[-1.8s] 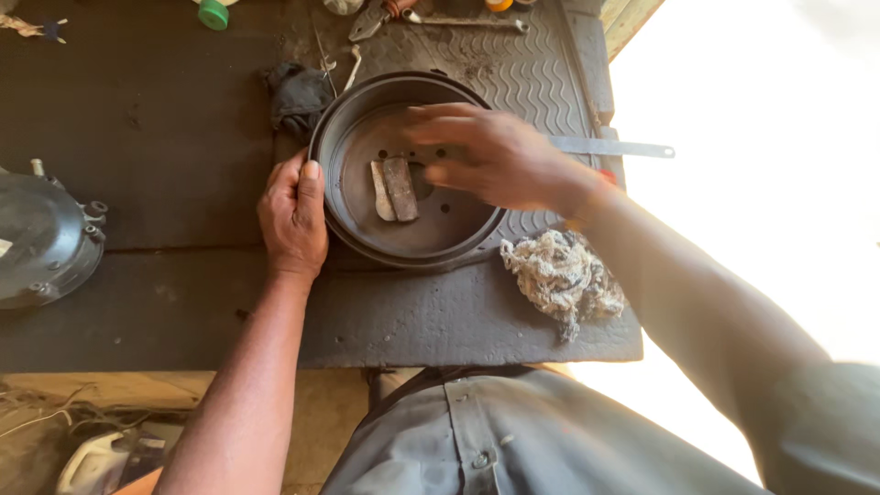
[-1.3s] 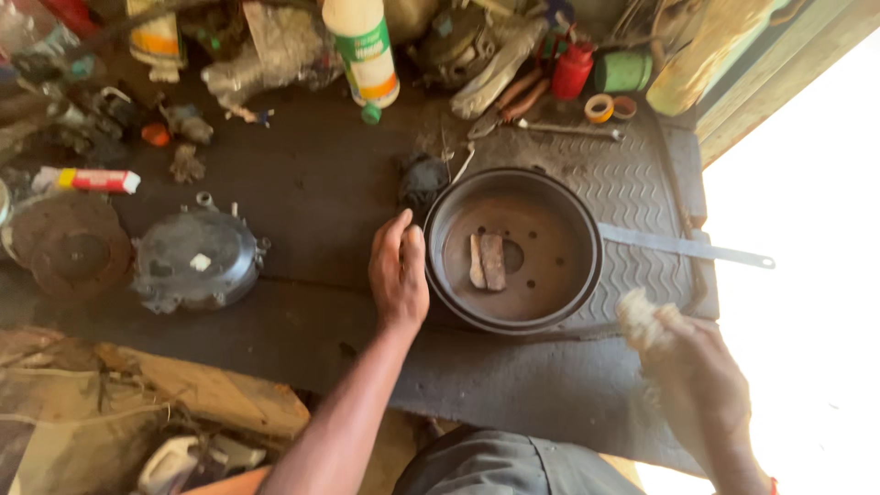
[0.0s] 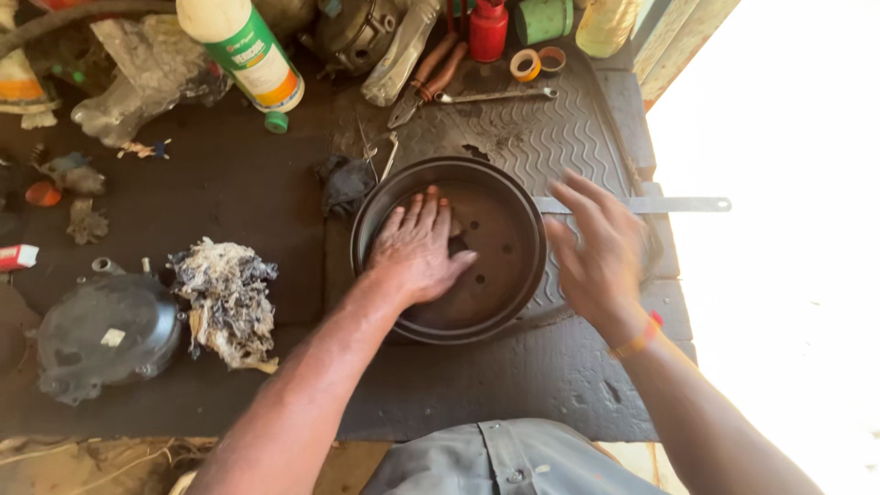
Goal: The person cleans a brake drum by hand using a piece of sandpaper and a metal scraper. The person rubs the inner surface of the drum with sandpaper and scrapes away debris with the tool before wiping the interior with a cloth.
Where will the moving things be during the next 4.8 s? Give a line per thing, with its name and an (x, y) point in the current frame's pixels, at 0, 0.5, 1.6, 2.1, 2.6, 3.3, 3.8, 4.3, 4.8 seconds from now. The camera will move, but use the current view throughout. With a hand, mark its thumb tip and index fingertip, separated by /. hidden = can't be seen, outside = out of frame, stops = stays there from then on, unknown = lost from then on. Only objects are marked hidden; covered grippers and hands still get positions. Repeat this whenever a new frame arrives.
round metal brake drum: (450, 249) (450, 243) (456, 241) (452, 241) (454, 242) (450, 246) (456, 245) (479, 237) (475, 242)
left hand: (471, 253)/(439, 198) (522, 275)/(515, 225) (484, 262)/(474, 233) (518, 258)/(511, 205) (479, 278)/(485, 238) (502, 293)/(503, 259) (504, 290)/(508, 248) (526, 275)/(524, 231) (517, 270)/(500, 217)
right hand: (550, 224)/(558, 190) (510, 144)/(517, 120) (497, 147)/(518, 119) (496, 150)/(516, 118) (498, 148)/(517, 117) (496, 150)/(513, 117) (538, 223)/(543, 185) (522, 174)/(506, 142) (514, 175)/(507, 148)

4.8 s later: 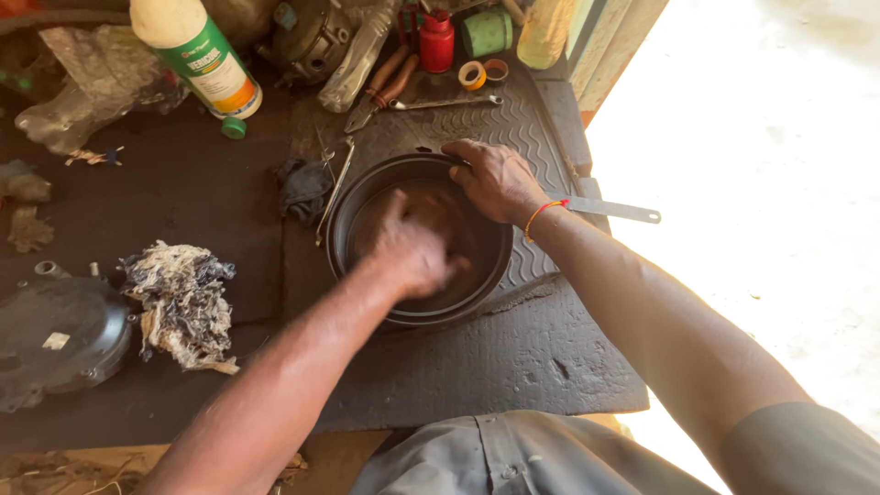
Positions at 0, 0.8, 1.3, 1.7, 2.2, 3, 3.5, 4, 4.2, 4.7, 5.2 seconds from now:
round metal brake drum: (419, 238) (422, 238) (418, 242) (413, 243) (416, 242) (407, 239) (407, 222) (412, 230) (417, 230) (421, 235) (425, 232)
folded piece of sandpaper: hidden (455, 251) hidden hidden hidden (413, 241) (429, 220) (423, 207) (437, 204) (415, 201) (377, 242)
left hand: (464, 265)/(447, 216) (443, 211)/(438, 188) (460, 240)/(456, 205) (442, 238)/(440, 204) (465, 279)/(478, 254) (312, 238)/(308, 223) (327, 232)/(324, 212) (333, 234)/(326, 214) (332, 237)/(324, 217) (332, 239)/(326, 222) (335, 234)/(331, 217)
right hand: (453, 172)/(447, 147) (455, 169)/(454, 144) (458, 150)/(463, 134) (460, 148)/(467, 128) (456, 147)/(464, 127) (407, 283)/(400, 243) (417, 262)/(429, 219) (406, 262)/(418, 203) (408, 258)/(432, 208) (403, 259)/(419, 197) (391, 292)/(386, 250)

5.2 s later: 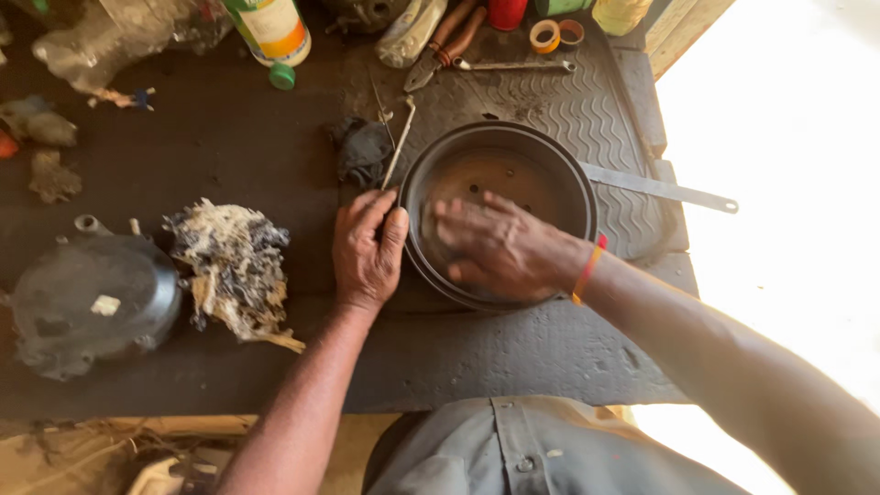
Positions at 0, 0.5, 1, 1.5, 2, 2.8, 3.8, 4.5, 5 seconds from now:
round metal brake drum: (498, 214) (487, 204) (499, 203) (490, 205) (491, 204) (495, 210) (465, 225) stops
folded piece of sandpaper: (435, 220) (442, 211) (449, 203) (456, 194) (449, 208) (478, 261) (410, 208) (409, 234) (463, 236)
left hand: (401, 212)/(391, 192) (397, 209)/(388, 187) (403, 209)/(393, 188) (402, 209)/(390, 188) (401, 208)/(391, 187) (407, 215)/(388, 187) (386, 247)/(355, 212) (367, 169)/(354, 148) (361, 166)/(356, 152)
right hand: (456, 277)/(446, 230) (463, 328)/(447, 256) (459, 313)/(468, 233) (440, 264)/(464, 194) (443, 274)/(455, 207) (491, 329)/(482, 252) (416, 278)/(423, 210) (406, 307)/(400, 241) (405, 327)/(395, 267)

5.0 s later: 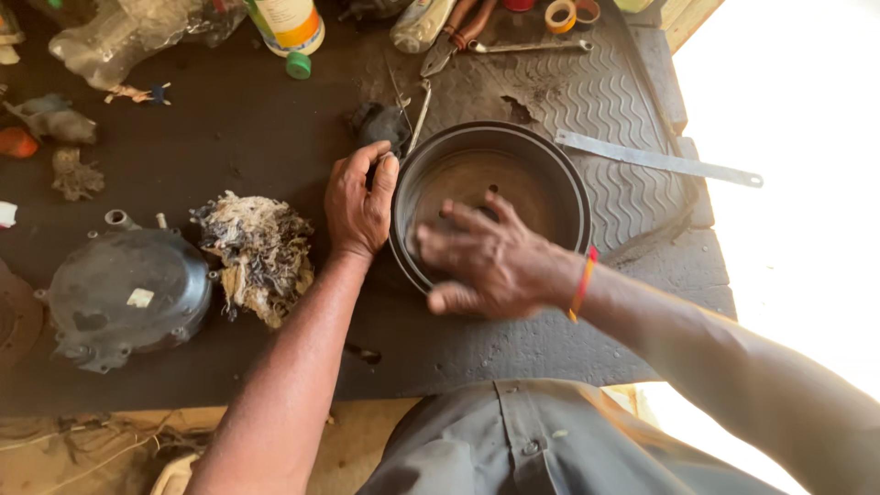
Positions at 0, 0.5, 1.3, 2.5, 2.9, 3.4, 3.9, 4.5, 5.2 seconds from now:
round metal brake drum: (490, 217) (483, 220) (589, 217) (600, 227) (600, 227) (603, 216) (621, 217) (621, 217) (640, 226)
folded piece of sandpaper: (483, 225) (542, 228) (542, 228) (542, 228) (542, 228) (638, 153) (622, 155) (628, 149) (668, 158)
black cloth: (381, 127) (381, 127) (381, 127) (418, 130) (489, 196) (483, 190) (605, 147) (643, 275) (639, 217)
left hand: (392, 153)/(385, 139) (388, 157)/(383, 141) (518, 156)/(515, 139) (382, 152)/(386, 121) (461, 222)/(465, 194) (463, 198)/(459, 173) (585, 175)/(581, 180) (611, 281)/(603, 269) (654, 172)/(643, 174)
right hand: (438, 312)/(424, 254) (485, 215)/(486, 164) (659, 186)/(660, 174) (726, 253)/(754, 216) (665, 220)/(676, 190) (679, 165)/(671, 153) (699, 168)/(703, 157) (708, 169)/(712, 156) (769, 163)/(766, 148)

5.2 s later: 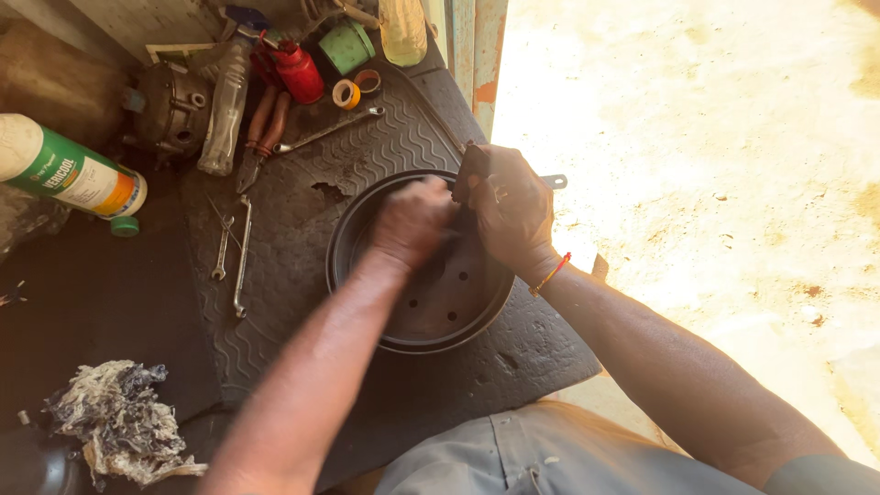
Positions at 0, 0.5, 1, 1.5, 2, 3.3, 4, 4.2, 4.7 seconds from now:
round metal brake drum: (422, 261) (415, 262) (406, 239) (404, 231) (407, 242) (405, 243) (414, 236) stops
folded piece of sandpaper: (472, 172) (449, 185) hidden hidden hidden hidden hidden (416, 236) (388, 256)
black cloth: (437, 247) (396, 227) (416, 237) (436, 248) (456, 258) (459, 275) (194, 325) stops
left hand: (449, 196)/(441, 201) (404, 252)/(414, 229) (378, 214)/(389, 201) (371, 250)/(373, 237) (447, 262)/(457, 237) (453, 279)/(456, 268) (297, 294)/(281, 273) (311, 288)/(291, 267) (307, 290)/(287, 270)
right hand: (477, 173)/(471, 160) (450, 190)/(442, 177) (408, 174)/(403, 168) (408, 184)/(400, 180) (414, 164)/(407, 158) (410, 165)/(405, 160) (402, 192)/(390, 174) (397, 230)/(382, 208) (394, 277)/(374, 261)

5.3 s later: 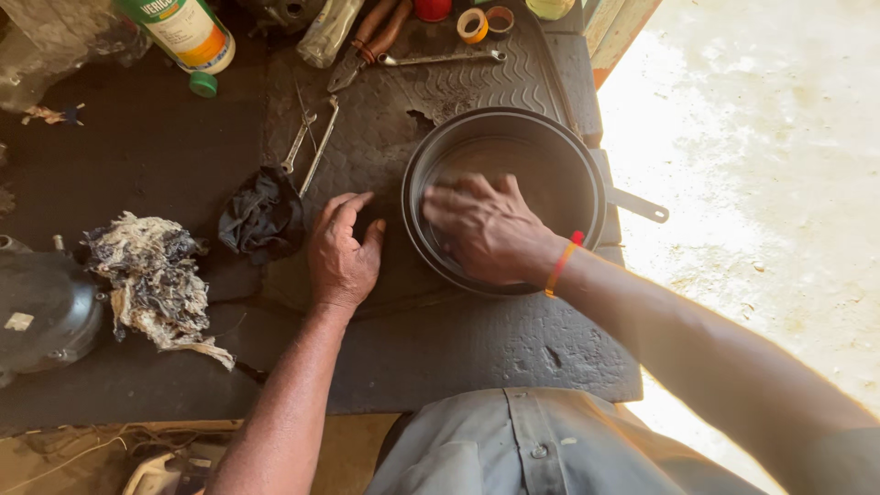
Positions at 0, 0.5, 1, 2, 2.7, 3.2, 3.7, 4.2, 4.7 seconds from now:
round metal brake drum: (503, 201) (503, 201) (503, 201) (503, 201) (490, 207) (483, 224) (483, 218) (481, 207) (472, 215)
folded piece of sandpaper: hidden hidden (457, 201) (431, 199) (449, 216) (430, 217) (410, 218) (416, 221) (423, 224)
left hand: (380, 221)/(366, 194) (379, 222)/(368, 194) (376, 228)/(365, 200) (377, 223)/(365, 196) (392, 225)/(376, 208) (425, 148)/(426, 130) (429, 138)/(420, 119) (377, 222)/(370, 199) (405, 264)/(379, 235)
right hand: (447, 243)/(430, 206) (454, 248)/(426, 212) (457, 262)/(426, 221) (439, 230)/(429, 190) (457, 270)/(420, 242) (433, 233)/(422, 199) (417, 248)/(403, 219) (418, 229)/(406, 191) (426, 268)/(412, 218)

